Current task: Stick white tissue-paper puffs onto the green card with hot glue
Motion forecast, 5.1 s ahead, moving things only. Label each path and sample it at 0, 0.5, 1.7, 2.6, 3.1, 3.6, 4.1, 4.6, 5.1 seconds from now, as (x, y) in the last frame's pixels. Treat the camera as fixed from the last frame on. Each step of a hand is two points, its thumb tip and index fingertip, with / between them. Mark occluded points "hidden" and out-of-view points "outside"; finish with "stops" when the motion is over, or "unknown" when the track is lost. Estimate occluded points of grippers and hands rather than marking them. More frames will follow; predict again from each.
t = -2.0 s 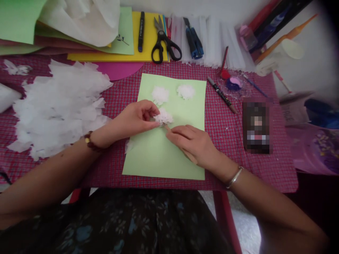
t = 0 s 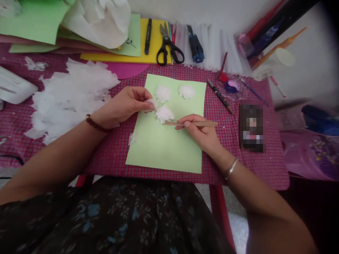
flat wooden stick: (191, 124) (190, 120) (194, 123) (204, 116) (203, 119) (189, 125) (191, 122) (191, 127) (179, 135)
small white tissue piece: (150, 105) (165, 127) hidden hidden hidden hidden hidden hidden hidden
small white tissue piece: hidden hidden hidden hidden (133, 101) (150, 112) (162, 120) (162, 122) hidden
left hand: (156, 108)/(151, 104) (163, 126)/(164, 130) (154, 107)/(157, 108) (111, 103)/(108, 106) (130, 100)/(130, 101) (150, 113)/(146, 112) (159, 121)/(159, 123) (162, 121)/(160, 121) (156, 115)/(157, 112)
right hand: (183, 121)/(178, 124) (185, 118)/(179, 120) (186, 122)/(179, 124) (200, 111)/(192, 118) (196, 114)/(188, 120) (182, 126)/(176, 126) (187, 121)/(181, 121) (185, 124)/(178, 125) (179, 137)/(171, 136)

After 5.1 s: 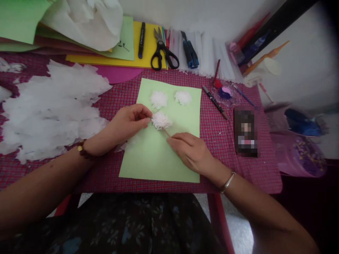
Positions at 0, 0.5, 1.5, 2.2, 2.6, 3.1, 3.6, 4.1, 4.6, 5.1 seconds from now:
flat wooden stick: (176, 144) (191, 132) (191, 134) (193, 131) (194, 132) (193, 131) (188, 136) (192, 133) (190, 140) (178, 144)
small white tissue piece: hidden hidden (99, 75) (116, 112) (114, 119) (120, 119) (124, 121) (158, 127) (156, 128) hidden
left hand: (151, 122)/(152, 119) (137, 125)/(141, 125) (98, 73)/(88, 70) (118, 111)/(120, 104) (110, 118)/(110, 122) (118, 122)/(123, 91) (123, 116)/(121, 119) (153, 130)/(150, 130) (153, 126)/(152, 126) (151, 120)/(152, 121)
right hand: (177, 146)/(168, 145) (183, 129)/(178, 136) (181, 130)/(177, 137) (182, 129)/(180, 133) (182, 129)/(181, 133) (182, 129)/(180, 133) (180, 135)/(174, 137) (184, 131)/(177, 132) (182, 139)/(174, 141) (174, 145)/(165, 143)

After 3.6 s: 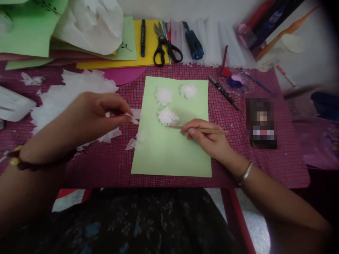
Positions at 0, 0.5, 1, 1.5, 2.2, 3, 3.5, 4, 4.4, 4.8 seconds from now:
flat wooden stick: (197, 130) (201, 127) (199, 134) (187, 139) (206, 122) (202, 121) (204, 121) (201, 121) (204, 123) (196, 131)
small white tissue piece: (132, 119) (165, 123) (163, 125) hidden hidden hidden hidden hidden hidden hidden
small white tissue piece: (137, 113) (137, 113) (137, 113) (137, 113) (137, 113) (137, 113) (137, 113) (169, 141) (169, 126) hidden
left hand: (131, 115)/(130, 118) (160, 127)/(157, 127) (160, 123)/(160, 123) (159, 117)/(159, 118) (125, 105)/(125, 107) (163, 136)/(161, 138) (136, 114)/(131, 112) (167, 133)/(164, 136) (164, 122)/(164, 126) (163, 117)/(164, 115)
right hand: (189, 130)/(182, 132) (192, 126)/(185, 127) (190, 133)/(182, 136) (183, 140)/(174, 138) (198, 120)/(192, 126) (192, 118)/(188, 122) (193, 118)/(189, 123) (191, 117)/(187, 121) (195, 120)/(190, 126) (187, 131)/(180, 133)

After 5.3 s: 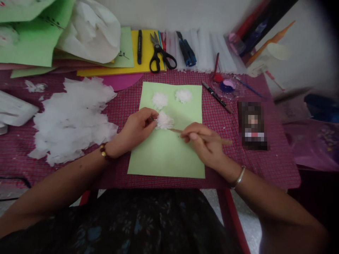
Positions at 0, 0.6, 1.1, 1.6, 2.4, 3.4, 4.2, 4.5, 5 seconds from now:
flat wooden stick: (200, 137) (194, 127) (194, 125) (194, 127) (201, 125) (210, 123) (196, 126) (190, 136) (196, 129)
small white tissue piece: hidden hidden (100, 90) (152, 116) (166, 127) hidden hidden hidden hidden
small white tissue piece: hidden hidden hidden hidden (115, 113) (115, 113) (116, 111) (150, 116) (164, 127)
left hand: (155, 122)/(157, 119) (117, 100)/(115, 103) (99, 87)/(93, 90) (154, 117)/(150, 113) (162, 127)/(161, 126) (146, 129)/(145, 131) (115, 112)/(115, 118) (151, 119)/(148, 119) (158, 129)/(157, 132)
right hand: (187, 134)/(179, 137) (187, 122)/(182, 131) (186, 122)/(182, 131) (183, 124)/(182, 129) (191, 120)/(187, 127) (197, 121)/(192, 125) (187, 124)/(184, 131) (182, 134)/(176, 138) (186, 127)/(181, 129)

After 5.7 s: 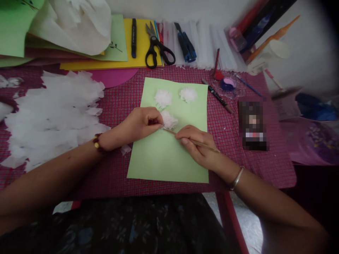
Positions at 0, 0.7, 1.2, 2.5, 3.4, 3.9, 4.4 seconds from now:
flat wooden stick: (192, 140) (181, 148) (204, 109) (194, 88) (244, 116) (229, 151) (225, 153)
left hand: (161, 125)/(160, 128) (158, 120)/(156, 122) (155, 121)/(154, 125) (158, 130)/(168, 122) (139, 117)/(146, 111) (140, 168)/(141, 167) (87, 137)/(93, 140)
right hand: (182, 141)/(174, 141) (183, 152)/(176, 153) (198, 108)/(191, 110) (188, 96)/(183, 104) (240, 110)/(228, 116) (228, 142)/(216, 144) (223, 147)/(214, 147)

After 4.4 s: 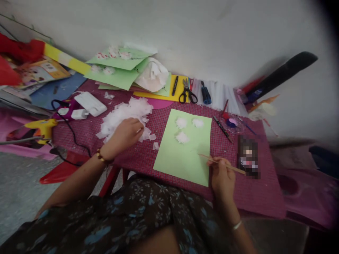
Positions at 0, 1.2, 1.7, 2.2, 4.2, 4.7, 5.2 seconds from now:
flat wooden stick: (221, 163) (227, 166) (225, 165) (216, 153) stops
yellow hot glue gun: (43, 128) (36, 133) (106, 135) (182, 138) (211, 170) stops
left hand: (145, 132)/(144, 134) (49, 118)/(29, 128) unknown
right hand: (222, 160)/(216, 160) (224, 162)/(220, 162) (221, 163)/(216, 159) (194, 167)/(194, 147) (202, 174)/(206, 178) stops

